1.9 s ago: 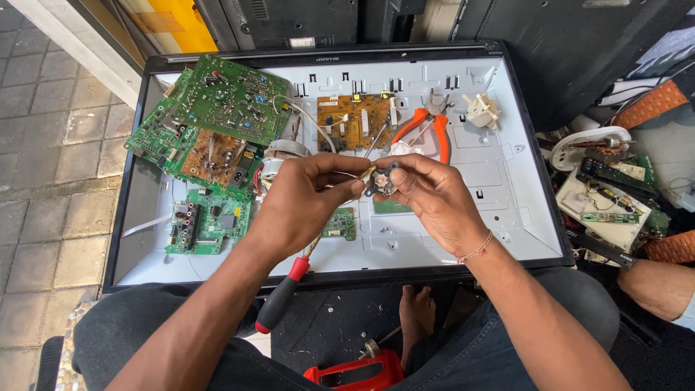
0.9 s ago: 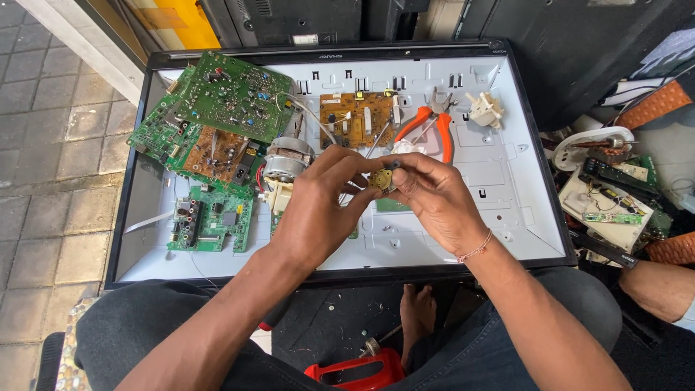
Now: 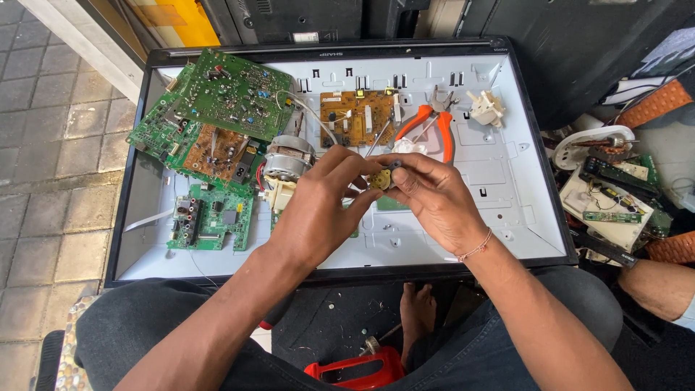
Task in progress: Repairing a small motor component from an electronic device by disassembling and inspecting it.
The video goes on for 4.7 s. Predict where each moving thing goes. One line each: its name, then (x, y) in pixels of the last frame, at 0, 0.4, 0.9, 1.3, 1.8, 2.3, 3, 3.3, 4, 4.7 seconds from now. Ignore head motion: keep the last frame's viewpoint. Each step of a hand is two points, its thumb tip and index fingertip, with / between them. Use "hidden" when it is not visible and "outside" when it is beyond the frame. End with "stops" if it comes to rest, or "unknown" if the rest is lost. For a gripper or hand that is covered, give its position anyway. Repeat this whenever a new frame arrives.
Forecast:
small yellow round motor end plate: (380, 179) (381, 181) (378, 183) (383, 177) (389, 172) (395, 167) (398, 167) (399, 168) (394, 174) (390, 177)
right hand: (395, 170)/(381, 155) (396, 173)/(380, 159) (386, 186)/(378, 164) (387, 178)/(379, 159) (396, 174)/(385, 155) (405, 168)/(386, 152) (408, 163)/(383, 157) (408, 162)/(384, 157) (402, 168)/(378, 158) (401, 170)/(379, 157)

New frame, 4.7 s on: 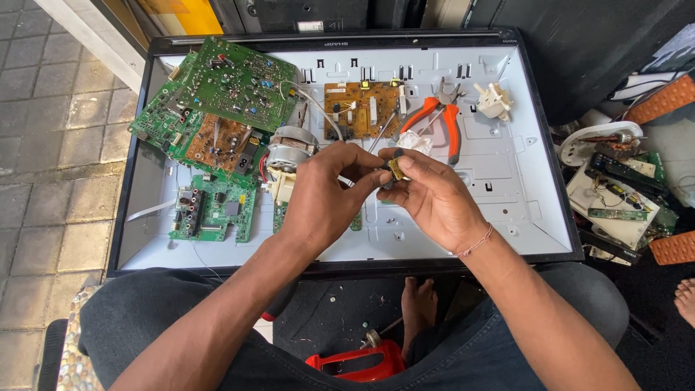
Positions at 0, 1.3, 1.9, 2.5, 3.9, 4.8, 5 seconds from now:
small metal motor body: (389, 174) (395, 187) (406, 196) (409, 194) (424, 188) (429, 179) (437, 172)
left hand: (384, 174)/(381, 165) (381, 176)/(397, 159) (370, 162)/(374, 175) (371, 160)/(374, 173) (378, 187)/(383, 158) (385, 188)/(379, 173) (388, 175)/(391, 162)
right hand: (406, 163)/(384, 150) (407, 156)/(382, 163) (397, 171)/(390, 167) (392, 174)/(387, 166) (395, 166)/(391, 166) (392, 174)/(391, 168) (403, 159)/(400, 154)

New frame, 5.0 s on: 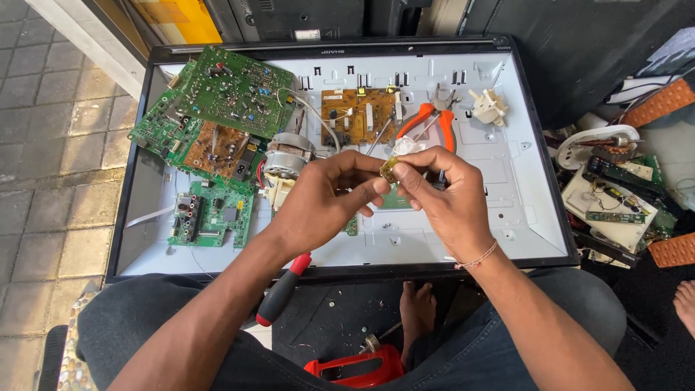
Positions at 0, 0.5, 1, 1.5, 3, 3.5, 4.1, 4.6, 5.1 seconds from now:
small yellow round motor end plate: (389, 169) (387, 176) (379, 170) (367, 174) (369, 167) (381, 177) (380, 185) (381, 187) (381, 181)
small metal motor body: (433, 180) (434, 188) (434, 180) (416, 185) (437, 179) (434, 189) (428, 198) (418, 206) (424, 203)
left hand: (385, 184)/(388, 171) (380, 185)/(383, 180) (364, 166)/(373, 177) (363, 183)/(365, 181) (355, 169)/(364, 181) (375, 188)/(375, 187) (371, 196)/(374, 196) (370, 196)/(373, 196) (370, 190)/(373, 190)
right hand: (400, 168)/(397, 163) (392, 175)/(394, 169) (388, 168)/(390, 161) (376, 174)/(372, 170) (389, 180)/(387, 160) (388, 179)/(391, 172) (391, 181)/(390, 187) (393, 181)/(392, 190) (392, 179)/(393, 181)

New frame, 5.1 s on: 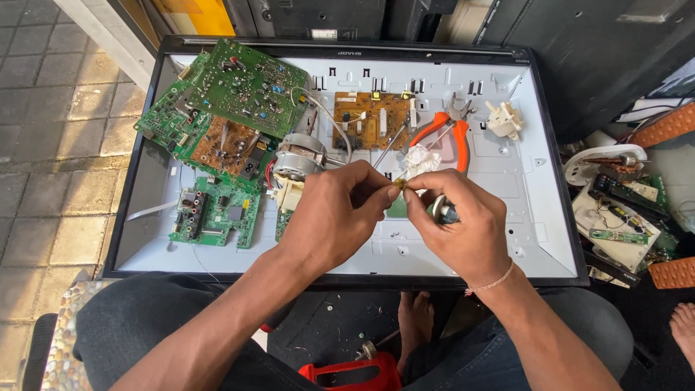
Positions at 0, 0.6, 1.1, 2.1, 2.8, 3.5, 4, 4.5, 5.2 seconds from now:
left hand: (387, 193)/(389, 194) (389, 198)/(393, 199) (392, 198)/(392, 202) (389, 185)/(390, 193) (393, 180)/(393, 193) (384, 185)/(393, 187) (389, 197)/(392, 189) stops
right hand: (410, 183)/(413, 186) (412, 185)/(411, 189) (413, 186)/(408, 191) (416, 185)/(405, 176) (407, 198)/(412, 175) (407, 198)/(411, 178) (403, 200)/(406, 187) (410, 191)/(405, 185) (405, 197)/(405, 180)

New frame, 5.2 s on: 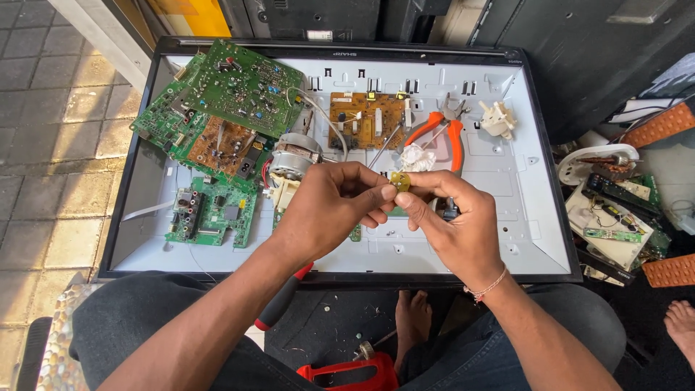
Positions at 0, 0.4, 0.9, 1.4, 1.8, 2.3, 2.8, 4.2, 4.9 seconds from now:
small metal motor body: (443, 206) (443, 208) (444, 208) (447, 204) (448, 200) (444, 203) (448, 206) (446, 204) (420, 199)
right hand: (402, 196)/(402, 179) (401, 195)/(400, 182) (401, 193)/(400, 183) (411, 191)/(403, 183) (416, 185)/(407, 187) (408, 186)/(403, 194) (408, 187)/(403, 190) (421, 177)/(414, 191) (432, 187)/(405, 165)

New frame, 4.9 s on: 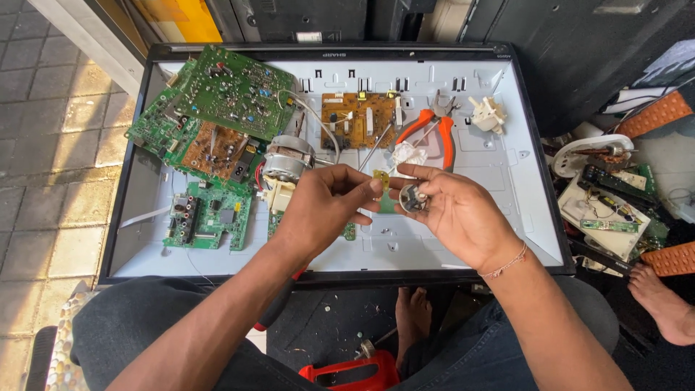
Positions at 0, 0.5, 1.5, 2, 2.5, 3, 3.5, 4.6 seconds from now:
small yellow round motor end plate: (380, 179) (384, 178) (390, 181) (390, 184) (389, 184) (389, 187) (389, 185) (389, 197)
small metal motor body: (413, 198) (400, 194) (401, 189) (403, 190) (400, 190) (400, 191) (400, 191) (395, 200)
left hand: (379, 184)/(375, 189) (383, 186)/(379, 186) (382, 190)/(383, 188) (381, 194)/(378, 196) (376, 187)/(384, 187) (378, 190)/(382, 183) (380, 194)/(382, 185) (387, 205)/(386, 190)
right hand: (424, 186)/(397, 165) (402, 214)/(391, 168) (396, 210)/(394, 173) (397, 213)/(394, 175) (396, 211)/(390, 175) (394, 212)/(389, 175) (394, 213)/(389, 176) (401, 205)/(386, 181)

